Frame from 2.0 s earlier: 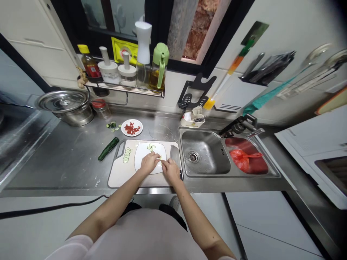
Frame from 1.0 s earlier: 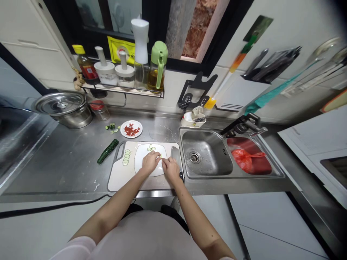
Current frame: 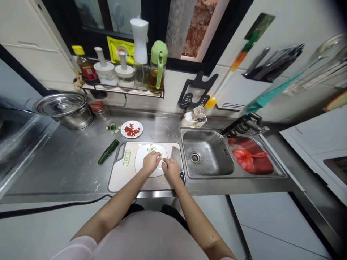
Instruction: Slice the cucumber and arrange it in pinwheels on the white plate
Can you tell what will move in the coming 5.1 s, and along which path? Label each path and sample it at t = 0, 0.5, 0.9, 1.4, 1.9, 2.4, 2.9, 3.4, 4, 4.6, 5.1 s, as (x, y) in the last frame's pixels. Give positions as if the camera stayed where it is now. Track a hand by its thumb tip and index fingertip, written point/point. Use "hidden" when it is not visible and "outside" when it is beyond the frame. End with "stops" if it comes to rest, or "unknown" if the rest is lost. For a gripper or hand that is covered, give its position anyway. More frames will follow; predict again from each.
thin cucumber slice: (126, 163) (126, 163) (126, 163) (126, 163) (126, 163) (126, 163) (126, 163) (126, 163) (124, 161) (135, 157) (145, 156)
left hand: (160, 157)/(161, 156) (160, 157)/(161, 156) (160, 157)/(161, 156) (161, 157)/(161, 156) (161, 157)/(161, 156) (154, 156)/(155, 155) (122, 162)/(120, 160) (125, 163)/(122, 162) (122, 164)/(123, 159) (133, 158)/(134, 156) (142, 155)/(141, 155)
right hand: (163, 163)/(163, 159) (164, 163)/(163, 159) (167, 162)/(166, 159) (164, 162)/(163, 160) (164, 162)/(163, 160) (170, 159)/(169, 157) (168, 157)/(166, 155) (166, 157)/(163, 155) (165, 158)/(162, 156) (150, 157)/(147, 155) (148, 155)/(148, 156)

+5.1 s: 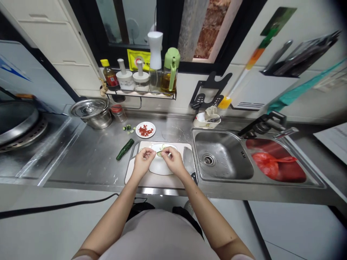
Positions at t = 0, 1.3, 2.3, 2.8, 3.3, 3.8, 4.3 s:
thin cucumber slice: (159, 154) (163, 149) (172, 154) (173, 155) stops
left hand: (157, 152)/(155, 153) (165, 151)/(162, 152) (174, 155)/(170, 154) (175, 156)/(172, 153) (173, 159)/(172, 158) stops
right hand: (162, 153)/(161, 154) (166, 152)/(167, 155) (174, 156)/(172, 155) (176, 157)/(175, 158) stops

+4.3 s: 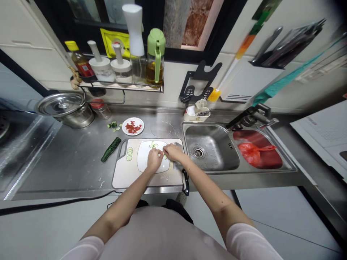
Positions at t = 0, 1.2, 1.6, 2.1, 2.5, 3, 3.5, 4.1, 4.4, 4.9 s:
left hand: (162, 154)/(163, 155) (161, 155)/(161, 155) (161, 155)/(161, 155) (162, 155)/(162, 155) (159, 155)/(160, 154) (161, 156)/(162, 156) (157, 155)/(156, 155) (138, 155)/(138, 155) (129, 156)/(128, 155) (124, 159)/(123, 158)
right hand: (165, 151)/(165, 153) (166, 151)/(166, 152) (168, 153)/(166, 152) (169, 153)/(166, 152) (171, 152)/(168, 151) (171, 154)/(168, 153) (172, 153)/(170, 152) (172, 152)/(170, 152) (175, 152)/(173, 151) (176, 157)/(174, 156)

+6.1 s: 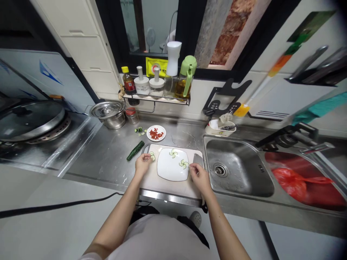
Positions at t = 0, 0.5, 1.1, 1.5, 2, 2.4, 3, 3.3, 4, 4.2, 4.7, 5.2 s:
thin cucumber slice: (151, 156) (166, 153) (173, 155) (175, 154) (175, 155) (175, 156) (174, 163) (172, 168) (170, 173) stops
left hand: (152, 157)/(151, 156) (166, 153)/(163, 151) (171, 153)/(169, 154) (174, 154)/(173, 158) (175, 158)/(172, 155) (175, 159)/(172, 155) (174, 164)/(172, 160) (172, 170)/(171, 165) (167, 173)/(170, 170) stops
right hand: (191, 167)/(189, 167) (179, 155)/(177, 155) (176, 155)/(174, 156) (178, 157)/(174, 156) (177, 159)/(176, 160) (177, 159)/(177, 162) (176, 164)/(175, 167) (174, 171)/(173, 173) (174, 175)/(173, 177) (173, 174)/(172, 175) (172, 177)/(171, 176) (172, 177)/(171, 178)

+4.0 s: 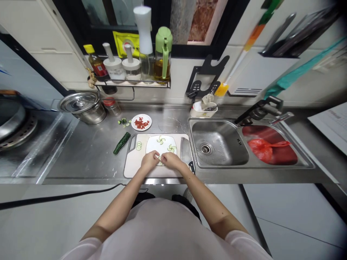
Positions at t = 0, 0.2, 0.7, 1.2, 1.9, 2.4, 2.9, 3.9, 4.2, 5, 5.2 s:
left hand: (157, 159)/(159, 156) (157, 159)/(159, 156) (159, 159)/(160, 157) (158, 159)/(160, 157) (158, 159)/(159, 157) (158, 159)/(159, 157) (158, 159)/(159, 157) (148, 152)/(148, 152) (137, 148)/(136, 148) (138, 148)/(138, 147) unknown
right hand: (163, 160)/(163, 162) (163, 158)/(162, 160) (162, 161)/(161, 161) (162, 162)/(161, 162) (162, 162)/(162, 163) (161, 161)/(162, 163) (162, 161)/(161, 162) (168, 154)/(166, 152) (185, 151)/(182, 149) (186, 152)/(183, 151) (181, 149)/(178, 148)

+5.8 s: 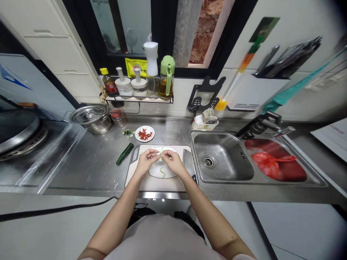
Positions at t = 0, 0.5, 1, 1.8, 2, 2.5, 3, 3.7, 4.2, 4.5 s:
thin cucumber slice: (160, 155) (159, 154) (160, 155) (161, 157) (161, 157) (161, 157) (161, 156) (160, 159) (162, 168) (162, 170)
left hand: (160, 155)/(158, 153) (157, 150)/(161, 160) (160, 153)/(161, 162) (161, 158)/(158, 161) (161, 158)/(158, 161) (163, 158)/(160, 159) (162, 156)/(160, 157) (161, 160)/(160, 155) (162, 170)/(161, 169) (161, 170)/(161, 171)
right hand: (162, 154)/(161, 156) (163, 153)/(161, 154) (164, 156)/(160, 155) (164, 158)/(161, 158) (163, 158)/(162, 160) (164, 157)/(164, 161) (164, 157)/(164, 159) (162, 160)/(162, 162) (165, 168)/(162, 169) (164, 169)/(163, 170)

